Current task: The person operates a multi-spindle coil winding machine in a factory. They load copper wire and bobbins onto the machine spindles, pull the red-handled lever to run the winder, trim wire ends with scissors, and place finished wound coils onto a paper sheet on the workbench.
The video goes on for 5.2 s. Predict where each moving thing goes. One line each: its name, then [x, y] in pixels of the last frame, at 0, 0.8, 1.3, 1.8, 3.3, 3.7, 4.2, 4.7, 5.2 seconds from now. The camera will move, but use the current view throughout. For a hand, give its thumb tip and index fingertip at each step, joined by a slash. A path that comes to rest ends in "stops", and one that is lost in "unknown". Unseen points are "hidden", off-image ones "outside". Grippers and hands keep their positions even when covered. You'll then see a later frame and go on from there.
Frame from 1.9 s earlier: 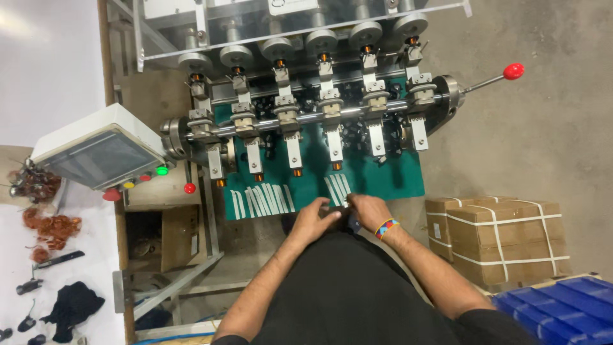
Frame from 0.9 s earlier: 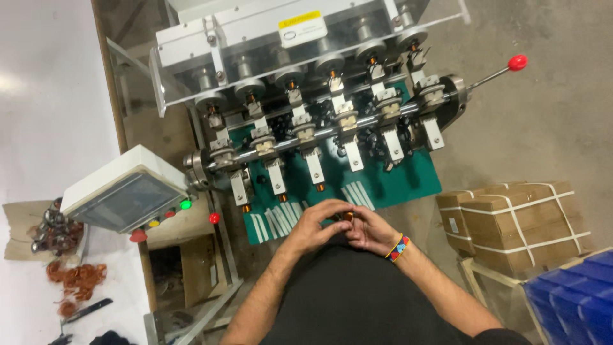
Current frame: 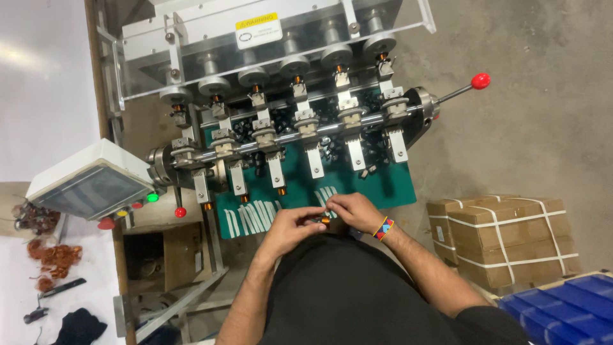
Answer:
copper coil on black bobbin: [324, 220] [294, 231] [301, 198] [299, 221] [282, 214] [307, 215] [364, 190] [364, 183] [364, 183]
copper coil on black bobbin: [282, 192] [282, 192] [282, 192] [282, 192] [282, 192] [282, 192] [282, 192] [282, 192] [287, 228]
white tape strip: [334, 191] [334, 191] [334, 191] [334, 191] [290, 213] [310, 214] [364, 189] [364, 182] [364, 182]
left hand: [318, 223]/[318, 207] [286, 236]/[293, 219] [294, 206]/[295, 193] [302, 228]/[295, 214] [287, 226]/[288, 201] [313, 223]/[308, 200] [284, 190]/[275, 184] [270, 200]/[271, 202] [282, 235]/[284, 217]
right hand: [328, 206]/[327, 208] [301, 225]/[302, 225] [304, 235]/[305, 241] [335, 197]/[336, 186] [304, 213]/[306, 206] [313, 224]/[311, 213] [359, 191]/[362, 185] [306, 205]/[304, 199] [301, 210]/[303, 231]

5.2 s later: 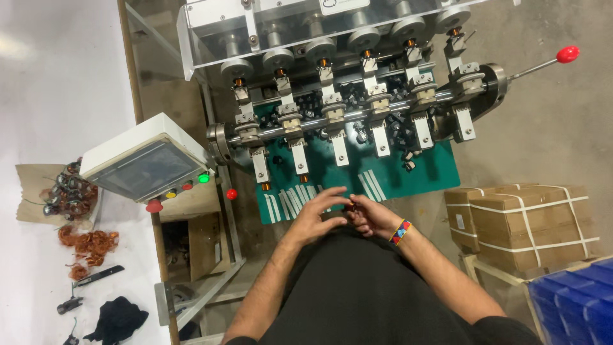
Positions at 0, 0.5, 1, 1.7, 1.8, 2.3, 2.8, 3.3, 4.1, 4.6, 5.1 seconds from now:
copper coil on black bobbin: [351, 207] [364, 200] [370, 181] [331, 203] [330, 200] [354, 202] [365, 200] [377, 195] [401, 166] stops
copper coil on black bobbin: [304, 178] [304, 178] [304, 178] [304, 178] [304, 178] [304, 178] [304, 178] [304, 178] [304, 178] [328, 200] [349, 172]
white tape strip: [376, 185] [376, 185] [376, 185] [367, 177] [351, 215] [360, 218] [366, 200] [378, 195] [401, 166] stops
left hand: [341, 216]/[343, 197] [358, 206]/[362, 191] [363, 189]/[361, 179] [336, 211]/[330, 195] [335, 209]/[329, 193] [354, 212]/[356, 195] [359, 201]/[365, 193] [382, 201]/[372, 176] [287, 184]/[287, 183] [313, 207]/[313, 192] [352, 177]/[356, 161]
right hand: [352, 192]/[354, 213] [371, 200]/[367, 205] [375, 211]/[377, 215] [359, 191]/[358, 188] [353, 212]/[352, 203] [360, 210]/[363, 193] [379, 193]/[380, 187] [389, 190]/[385, 186] [345, 187]/[345, 178] [321, 190]/[323, 209] [369, 196]/[360, 205]

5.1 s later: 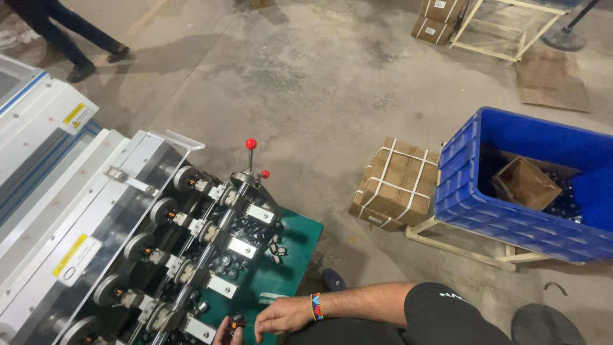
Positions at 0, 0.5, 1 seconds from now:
copper coil on black bobbin: [237, 322] [257, 300] [255, 338]
left hand: [250, 316]/[239, 302] [258, 281]/[247, 274] outside/[252, 342]
right hand: [261, 327]/[266, 338] [275, 311]/[277, 309] [281, 284]/[273, 271]

